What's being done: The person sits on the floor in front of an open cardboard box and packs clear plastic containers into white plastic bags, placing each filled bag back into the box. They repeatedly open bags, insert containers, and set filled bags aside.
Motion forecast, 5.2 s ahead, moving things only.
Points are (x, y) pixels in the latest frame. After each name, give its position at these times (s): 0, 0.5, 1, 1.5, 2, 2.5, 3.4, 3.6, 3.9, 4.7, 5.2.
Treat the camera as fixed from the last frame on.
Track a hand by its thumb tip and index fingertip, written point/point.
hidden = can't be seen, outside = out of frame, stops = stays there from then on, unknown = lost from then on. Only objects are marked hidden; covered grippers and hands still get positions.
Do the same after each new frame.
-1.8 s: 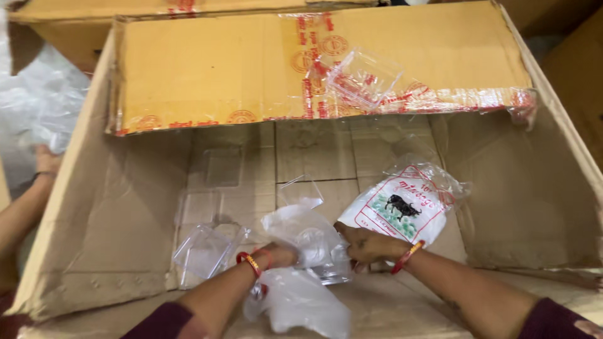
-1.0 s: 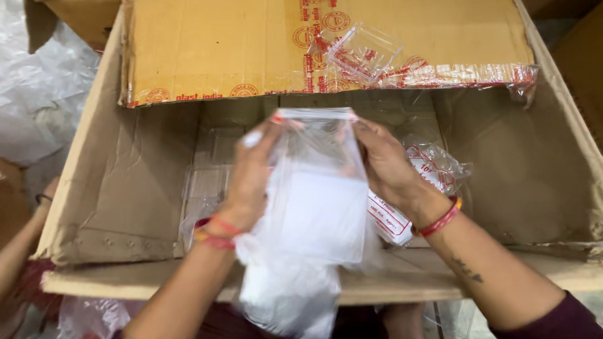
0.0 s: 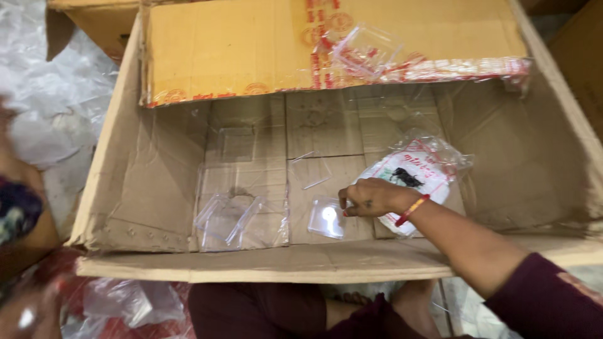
bunch of white plastic bags: (197, 211) (159, 195) (199, 201) (193, 216) (236, 214) (242, 219) (202, 214) (214, 215) (215, 212) (226, 174) (219, 152)
clear square plastic lid: (311, 170) (311, 170) (311, 170) (320, 163) (361, 151) (335, 163) (358, 172) (354, 190) (357, 195) (354, 195) (351, 187)
clear square plastic lid: (247, 222) (247, 222) (247, 222) (266, 209) (294, 162) (294, 161) (251, 180) (256, 183) stops
cardboard box with yellow flap: (325, 122) (325, 122) (325, 122) (325, 122) (325, 122) (325, 122) (325, 122) (325, 122) (325, 122) (325, 122) (306, 103)
left hand: (74, 264)/(67, 261) (251, 144)/(234, 135) (251, 185)/(234, 167) (257, 196)/(252, 188) (274, 157)/(278, 165) (278, 155)/(273, 158) (255, 168)/(233, 161) (249, 156)/(232, 147) (233, 148)/(217, 143) (239, 113)/(218, 111) (222, 84)/(197, 64)
right hand: (347, 216)/(346, 207) (337, 210)/(335, 184) (320, 187)/(325, 180) (313, 181)/(300, 144) (340, 151)/(339, 149) (315, 145)/(321, 135) (344, 179)/(350, 144) (350, 196)/(345, 160) (356, 202)/(351, 173) (352, 204)/(349, 176) (334, 190)/(340, 158)

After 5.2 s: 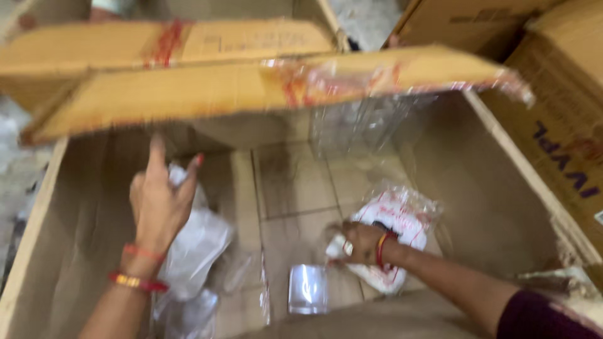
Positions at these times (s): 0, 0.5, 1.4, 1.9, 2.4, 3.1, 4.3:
bunch of white plastic bags: (196, 247) (189, 261) (209, 223) (197, 227) (178, 246) (181, 243) outside
clear plastic container: hidden hidden hidden hidden (326, 171) (338, 252) (357, 309)
stack of clear plastic containers: (339, 130) (339, 130) (322, 144) (313, 152) (320, 194) (328, 255) (351, 320)
cardboard box with yellow flap: (287, 165) (281, 176) (286, 179) (283, 176) (281, 166) (278, 167) (315, 175)
left hand: (199, 163)/(165, 142) (200, 169)/(171, 142) (213, 177)/(193, 151) (206, 172)/(183, 142) (199, 164)/(179, 136) (209, 161)/(184, 140) unknown
right hand: (333, 265)/(332, 224) (304, 294)/(291, 254) (303, 156)/(331, 150) (296, 159)/(312, 150) (312, 232)/(301, 225) (329, 231)/(311, 244) outside

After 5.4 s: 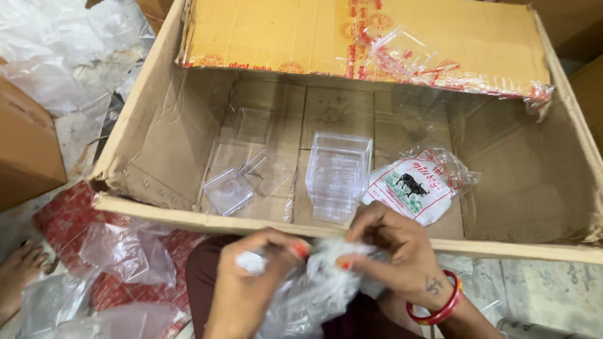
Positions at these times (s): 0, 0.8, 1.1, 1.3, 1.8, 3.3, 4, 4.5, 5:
bunch of white plastic bags: (287, 306) (301, 304) (313, 285) (343, 292) (313, 279) (328, 289) (327, 278) (325, 280) (322, 290)
translucent plastic bag: (325, 278) (312, 262) (345, 259) (364, 265) (330, 244) (357, 255) (360, 257) (362, 238) (371, 255)
left hand: (294, 261)/(299, 251) (316, 241)/(318, 230) (331, 216)/(326, 232) (334, 214)/(332, 230) (265, 195)/(275, 206) (351, 264)/(330, 250) (325, 223)/(306, 222) (316, 216)/(300, 213) (340, 243)/(366, 245)
right hand: (351, 262)/(355, 241) (369, 228)/(351, 200) (374, 228)/(369, 229) (393, 223)/(388, 215) (386, 248)/(402, 239) (381, 232)/(385, 217) (362, 252)/(362, 227) (382, 214)/(389, 210) (414, 313)/(400, 317)

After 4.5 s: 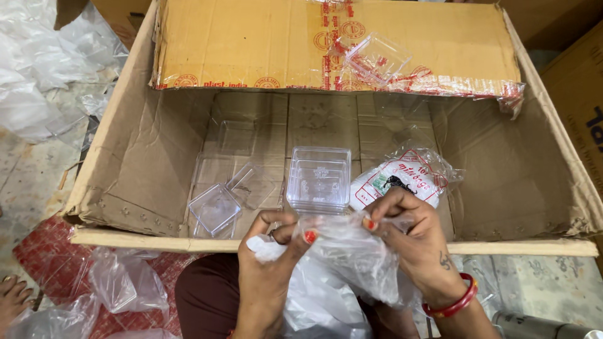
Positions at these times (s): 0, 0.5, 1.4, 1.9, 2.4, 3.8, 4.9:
bunch of white plastic bags: (318, 301) (316, 312) (332, 305) (332, 311) (282, 252) outside (51, 311)
translucent plastic bag: (353, 252) (362, 274) (349, 262) (354, 275) (320, 197) (168, 264) (138, 269)
clear plastic container: (319, 172) (319, 172) (319, 172) (319, 172) (316, 169) (157, 230) (141, 265)
left hand: (304, 235)/(288, 232) (331, 261)/(358, 259) (316, 235)/(322, 244) (303, 235)/(323, 232) (292, 152)/(303, 144) (70, 248)/(118, 238) (79, 276)/(61, 269)
right hand: (372, 225)/(379, 221) outside (398, 224)/(398, 228) (404, 204)/(387, 211) (360, 172)/(350, 150) (423, 139)/(416, 139) (410, 151)/(401, 149)

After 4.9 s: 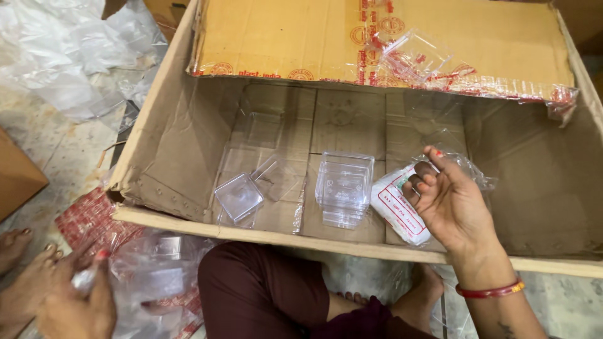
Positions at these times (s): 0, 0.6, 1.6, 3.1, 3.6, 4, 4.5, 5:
bunch of white plastic bags: (83, 280) (353, 241) (344, 247) (351, 298) (344, 310) (339, 305) (342, 290) (362, 263)
translucent plastic bag: hidden (368, 225) (361, 222) (317, 233) (338, 226) (345, 224) (330, 234) (344, 239)
left hand: (109, 250)/(93, 241) (359, 174)/(347, 134) (354, 168)/(345, 157) (347, 152)/(354, 177) (342, 154)/(355, 180) (327, 147)/(333, 167) (348, 159)/(371, 176) (346, 167)/(358, 183)
right hand: (439, 156)/(429, 153) (385, 180)/(381, 168) (388, 170)/(384, 172) (421, 166)/(409, 165) (440, 164)/(426, 165) (404, 167)/(392, 157) (384, 187)/(389, 183) (393, 188)/(389, 190)

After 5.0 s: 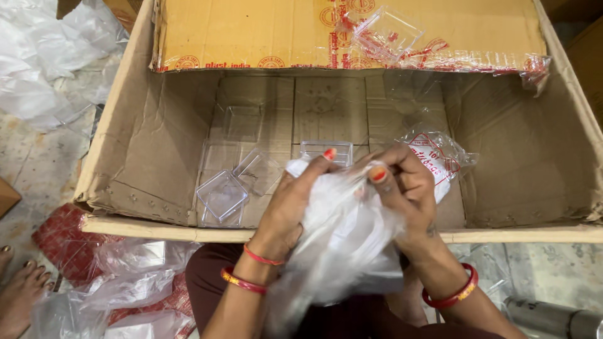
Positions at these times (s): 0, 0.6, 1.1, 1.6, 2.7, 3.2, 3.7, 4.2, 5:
bunch of white plastic bags: (353, 254) (336, 248) (298, 248) (297, 257) (81, 297) (84, 282) (64, 282) (308, 241) (313, 243)
translucent plastic bag: (334, 231) (354, 204) (327, 195) (324, 198) (59, 236) (130, 258) stops
clear plastic container: (325, 156) (325, 156) (326, 170) (322, 163) (64, 233) (143, 254) stops
left hand: (330, 157)/(343, 173) (320, 157)/(317, 183) (301, 144)/(298, 147) (305, 132)/(319, 146) outside/(42, 223) (19, 230)/(56, 238) (20, 222)/(44, 238) (316, 137)/(329, 154) (319, 164)/(318, 151)
right hand: (379, 176)/(375, 177) (413, 136)/(405, 115) (361, 158)/(357, 148) (362, 148)/(364, 134) (334, 183)/(331, 159) (329, 202)/(325, 178) (329, 200)/(325, 176) (367, 131)/(323, 142) (328, 176)/(337, 165)

